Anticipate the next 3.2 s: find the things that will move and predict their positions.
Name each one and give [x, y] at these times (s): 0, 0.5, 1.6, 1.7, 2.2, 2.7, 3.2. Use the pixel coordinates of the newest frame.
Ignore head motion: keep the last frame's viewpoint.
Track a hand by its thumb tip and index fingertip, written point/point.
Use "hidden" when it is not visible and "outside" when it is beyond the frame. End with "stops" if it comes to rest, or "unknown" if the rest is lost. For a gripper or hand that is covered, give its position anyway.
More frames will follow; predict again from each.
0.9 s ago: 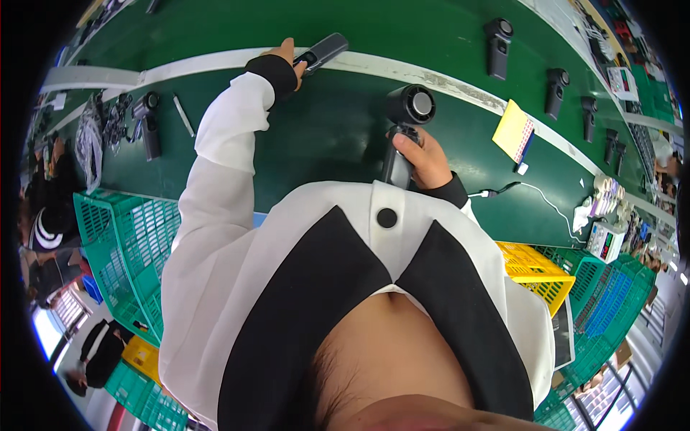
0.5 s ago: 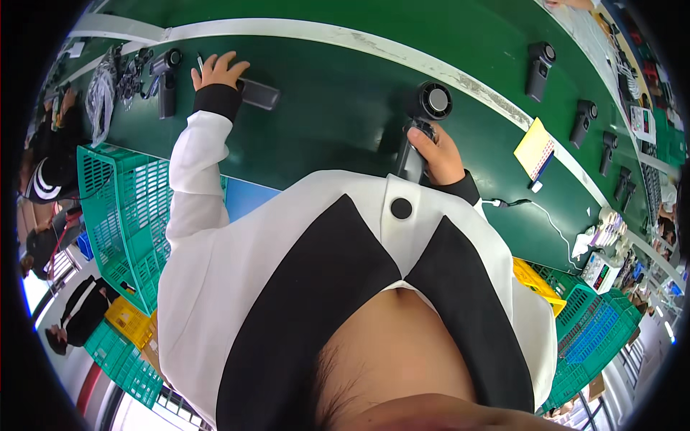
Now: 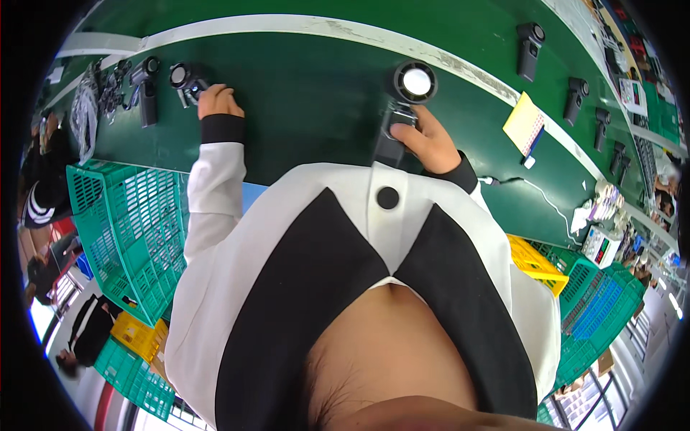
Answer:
dark gray handheld fan: [402, 113] [395, 106] [393, 103] [391, 104] [387, 107] [382, 108] [378, 113]
left hand: [230, 94]/[233, 84] [305, 114]/[310, 107] [300, 115]/[306, 109] [300, 115]/[306, 108] [301, 116]/[307, 109] [301, 115]/[307, 108] [325, 132]/[330, 120]
right hand: [393, 129]/[390, 107] [386, 129]/[380, 95] [385, 129]/[382, 95] [385, 130]/[381, 95] [380, 133]/[377, 101] [375, 134]/[375, 101] [370, 140]/[372, 106]

